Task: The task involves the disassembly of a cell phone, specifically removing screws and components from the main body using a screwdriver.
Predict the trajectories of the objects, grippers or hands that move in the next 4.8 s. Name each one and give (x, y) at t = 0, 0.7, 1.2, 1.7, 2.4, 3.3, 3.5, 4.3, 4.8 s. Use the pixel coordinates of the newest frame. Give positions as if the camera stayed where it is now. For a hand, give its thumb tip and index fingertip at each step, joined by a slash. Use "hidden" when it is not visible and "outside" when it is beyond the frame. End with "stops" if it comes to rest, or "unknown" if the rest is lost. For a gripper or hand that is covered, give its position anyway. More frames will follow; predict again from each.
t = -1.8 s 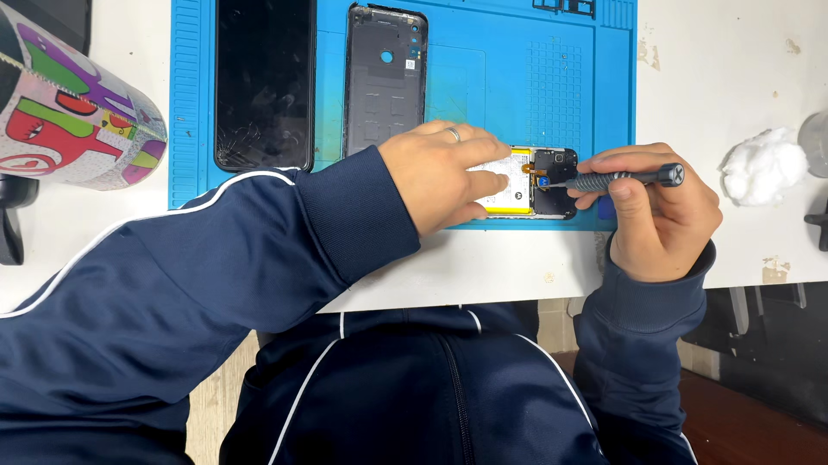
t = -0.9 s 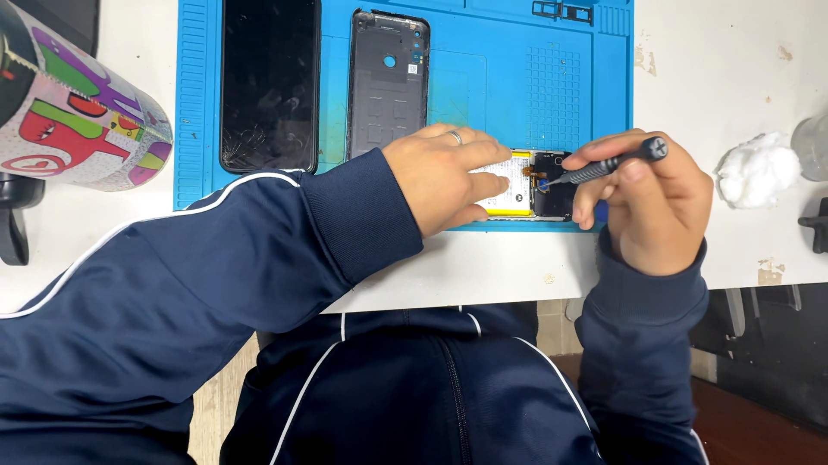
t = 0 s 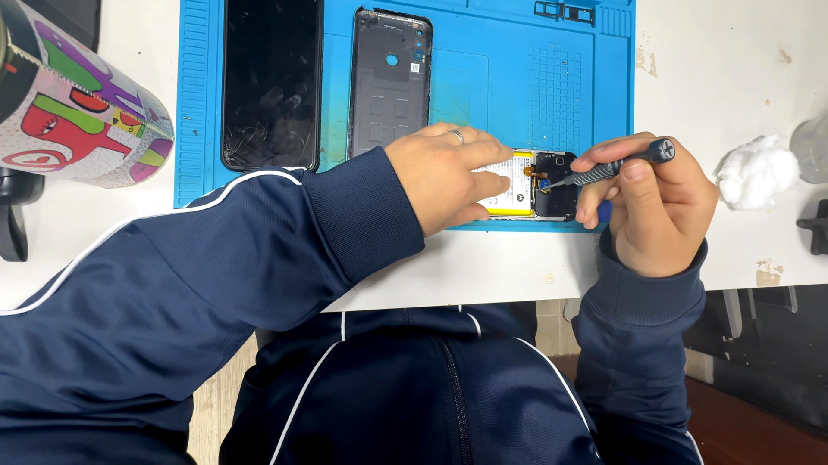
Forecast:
gray precision screwdriver: (613, 168) (601, 184) (608, 174) (607, 176) (613, 171) (616, 170) (602, 177) (614, 168) (673, 187)
right hand: (633, 158)/(601, 159) (589, 173)/(605, 173) (615, 172)/(611, 166) (619, 171)/(595, 167) (581, 162)/(624, 168) (602, 168)/(591, 171) (592, 178)/(586, 164) (586, 162)/(614, 163) (667, 184)/(665, 176)

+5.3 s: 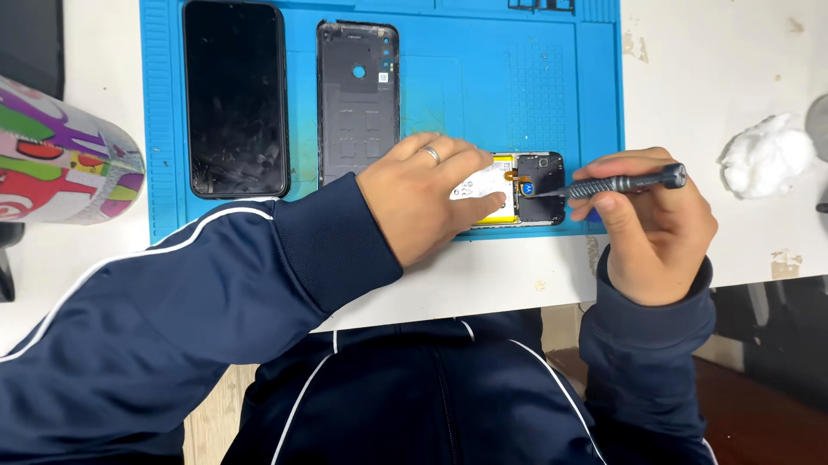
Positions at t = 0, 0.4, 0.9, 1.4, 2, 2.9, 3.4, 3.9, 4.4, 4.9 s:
gray precision screwdriver: (613, 185) (600, 179) (587, 177) (592, 174) (579, 187) (690, 180) (706, 201) (694, 206) (696, 205) (698, 198)
left hand: (473, 201)/(502, 195) (479, 203)/(499, 195) (474, 213)/(499, 197) (473, 215)/(497, 199) (469, 222)/(496, 200) (465, 222)/(495, 202) (519, 51)/(524, 59) (535, 32)/(526, 52) (551, 39)/(553, 50) (526, 167)/(533, 181)
right hand: (604, 187)/(595, 175) (588, 179)/(582, 170) (596, 175)/(567, 168) (580, 169)/(598, 166) (567, 191)/(556, 174) (682, 173)/(689, 167) (700, 190)/(705, 187) (683, 204)/(693, 193) (685, 201)/(690, 193) (696, 183)/(689, 180)

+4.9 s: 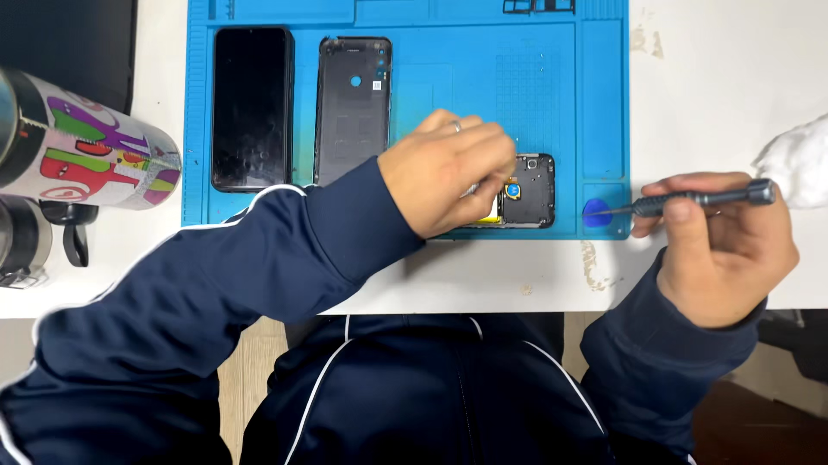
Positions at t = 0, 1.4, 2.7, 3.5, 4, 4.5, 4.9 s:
left hand: (486, 167)/(490, 181) (514, 191)/(501, 214) (504, 196)/(504, 212) (510, 215)/(509, 215) (509, 230)/(508, 219) (495, 205)/(507, 221) (495, 211)/(508, 211)

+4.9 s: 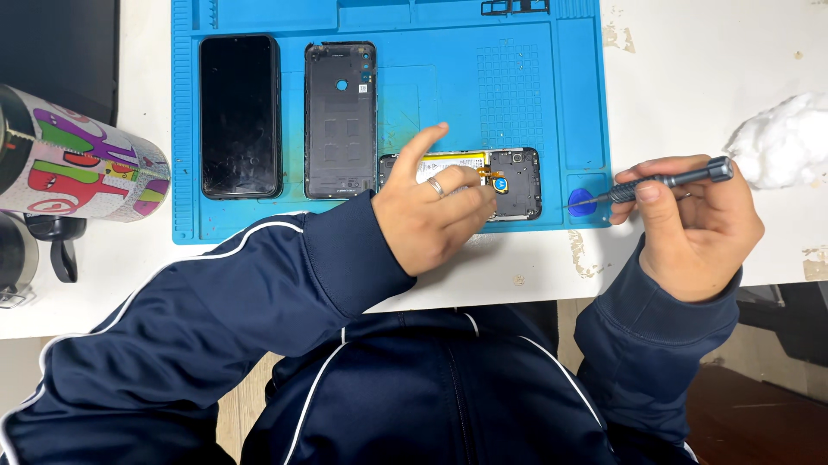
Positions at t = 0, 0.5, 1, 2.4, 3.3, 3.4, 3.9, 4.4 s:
gray precision screwdriver: (651, 185) (584, 194) (549, 188) (528, 187) (519, 196) (515, 194) (529, 200) (527, 194)
left hand: (485, 203)/(496, 202) (424, 214)/(430, 204) (408, 213)/(428, 209) (416, 216)/(432, 213) (414, 225)/(435, 215) stops
right hand: (647, 171)/(649, 170) (577, 194)/(572, 179) (546, 185)/(548, 179) (510, 183)/(541, 174) (505, 192)/(551, 198) (491, 188)/(530, 184) (510, 188)/(540, 198) (503, 187)/(542, 194)

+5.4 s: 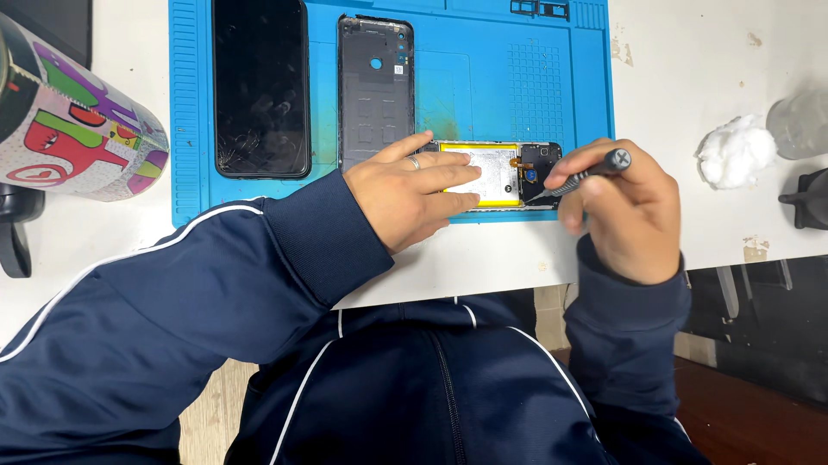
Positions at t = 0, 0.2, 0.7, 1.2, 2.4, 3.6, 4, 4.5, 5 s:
gray precision screwdriver: (582, 177) (589, 180) (673, 165) (708, 172) (693, 186) stops
left hand: (444, 216)/(473, 202) (444, 216)/(472, 203) (445, 218)/(475, 202) (450, 218)/(477, 204) (547, 34)/(540, 45) (559, 175)/(538, 190) (557, 184)/(541, 195) (545, 158)/(535, 193) (548, 176)/(544, 195)
right hand: (587, 181)/(567, 173) (584, 175)/(587, 173) (680, 151)/(681, 158) (721, 165)/(713, 156) (702, 181)/(691, 173) stops

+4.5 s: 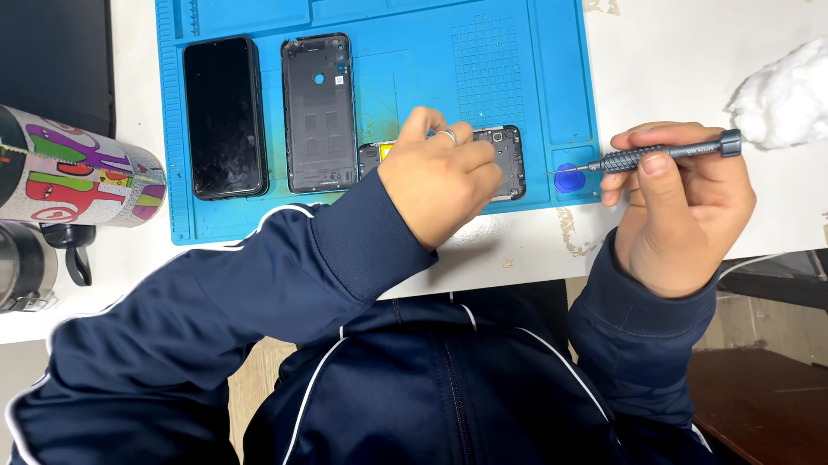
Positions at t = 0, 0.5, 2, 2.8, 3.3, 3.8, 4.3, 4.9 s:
gray precision screwdriver: (652, 156) (648, 156) (540, 190) (528, 185) (497, 166) (500, 174) (513, 177) (503, 166)
left hand: (474, 150)/(466, 188) (483, 168)/(480, 188) (416, 207)/(428, 188) (418, 209)/(432, 189) (417, 211)/(432, 189) (417, 210)/(431, 190) (412, 211)/(420, 193) (408, 209)/(418, 191)
right hand: (651, 150)/(645, 142) (648, 149)/(644, 141) (534, 184)/(534, 178) (515, 182)/(519, 172) (500, 166)/(510, 167) (498, 171)/(528, 174) (491, 165)/(523, 165) (482, 164)/(505, 145)

